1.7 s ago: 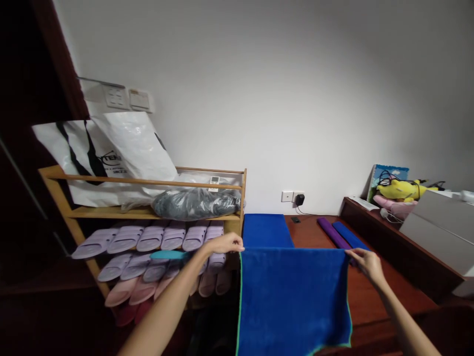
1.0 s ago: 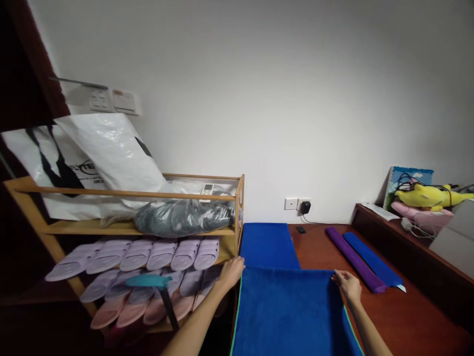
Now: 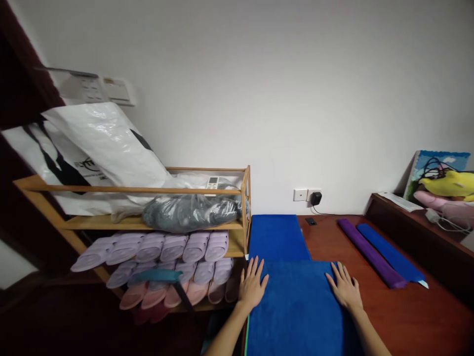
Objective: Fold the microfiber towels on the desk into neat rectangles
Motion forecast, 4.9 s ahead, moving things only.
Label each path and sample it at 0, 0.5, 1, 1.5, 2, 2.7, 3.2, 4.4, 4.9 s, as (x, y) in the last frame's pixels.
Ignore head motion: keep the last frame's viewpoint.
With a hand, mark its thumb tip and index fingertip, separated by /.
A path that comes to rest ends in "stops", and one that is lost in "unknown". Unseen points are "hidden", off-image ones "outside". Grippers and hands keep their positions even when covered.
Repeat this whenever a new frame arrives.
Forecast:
blue towel with green trim: (299, 307) (305, 315) (309, 319) (308, 323) (297, 302) (300, 315) outside outside outside
plain blue towel: (278, 240) (278, 240) (278, 240) (278, 240) (278, 240) (278, 240) (292, 280) (287, 239) (287, 239)
left hand: (266, 275)/(264, 259) (283, 325)/(278, 296) unknown
right hand: (329, 276)/(334, 264) (314, 326)/(314, 299) (342, 330)/(346, 305) (320, 334)/(322, 309) (299, 278)/(302, 261) (303, 289)/(308, 271) outside/(330, 325) (433, 341)/(420, 325) (437, 313)/(424, 298)

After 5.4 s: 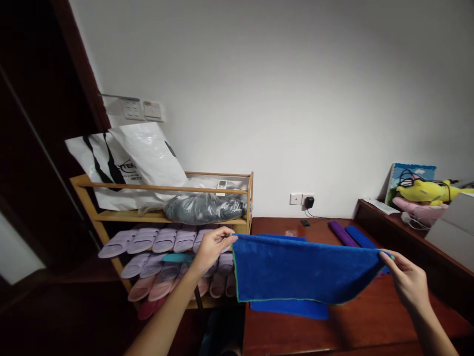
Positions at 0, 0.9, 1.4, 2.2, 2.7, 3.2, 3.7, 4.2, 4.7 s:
blue towel with green trim: (300, 274) (291, 273) (286, 269) (285, 268) (286, 264) (286, 266) (287, 262) (288, 266) (289, 271)
left hand: (237, 237)/(235, 239) (251, 227)/(247, 233) (257, 232)/(256, 232) (258, 243)/(255, 237) (277, 248)/(277, 238) (266, 247)/(263, 238) (271, 246)/(269, 237) (266, 243)/(262, 234) (268, 242)/(264, 234)
right hand: (380, 256)/(377, 252) (336, 237)/(334, 238) unknown

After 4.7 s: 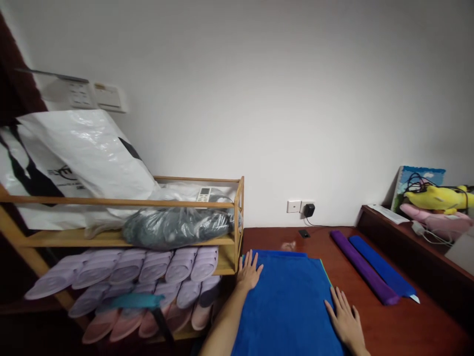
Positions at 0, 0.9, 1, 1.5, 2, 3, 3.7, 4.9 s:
blue towel with green trim: (289, 301) (291, 309) (291, 309) (287, 281) (285, 272) (282, 258) stops
plain blue towel: (280, 253) (280, 253) (279, 259) (278, 245) (280, 240) (306, 296) stops
purple towel: (362, 265) (362, 265) (362, 265) (362, 265) (362, 265) (362, 265) (358, 262) (348, 334)
left hand: (262, 265)/(258, 253) outside/(262, 334) outside/(263, 338) (259, 329)/(264, 306) (269, 326)/(263, 302) (261, 299)/(262, 283) (260, 300)/(262, 284) (275, 316)/(277, 295)
right hand: (326, 305)/(331, 289) (313, 348)/(317, 322) (310, 355)/(314, 326) (304, 311)/(309, 290) (301, 319)/(304, 297) (370, 303)/(377, 291) (375, 302)/(380, 290) outside/(334, 355)

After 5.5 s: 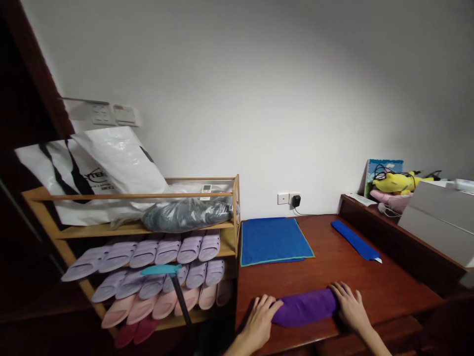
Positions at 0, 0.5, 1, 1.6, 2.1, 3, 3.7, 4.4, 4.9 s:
purple towel: (305, 308) (290, 298) (278, 291) (283, 294) (289, 297) (327, 290) (306, 289) (292, 290) (285, 289)
left hand: (265, 326)/(284, 305) (266, 261)/(274, 259) (265, 317)/(270, 288) (273, 325)/(277, 303) (258, 312)/(266, 313) (275, 328)/(279, 305) (264, 296)/(266, 287) (256, 286)/(265, 268) (271, 312)/(274, 292)
right hand: (344, 310)/(330, 288) (320, 327)/(315, 307) (288, 322)/(292, 316) (298, 307)/(293, 286) (274, 307)/(275, 308) (352, 281)/(353, 288) (294, 321)/(290, 295) (326, 302)/(324, 298) (280, 313)/(280, 293)

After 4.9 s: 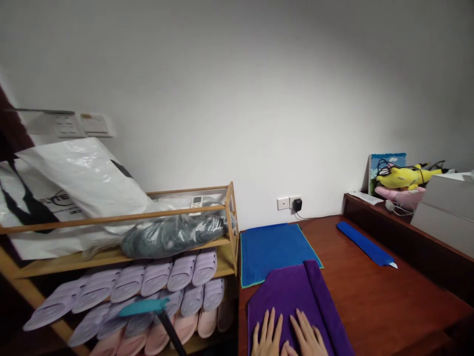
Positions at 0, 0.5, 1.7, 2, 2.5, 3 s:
purple towel: (295, 311) (323, 319) (342, 331) (340, 330) (329, 323) (321, 320)
left hand: (282, 342)/(283, 315) (284, 342)/(284, 314) (276, 329)/(279, 314) (275, 326)/(280, 317) (266, 320)/(261, 325) (247, 315)/(239, 317)

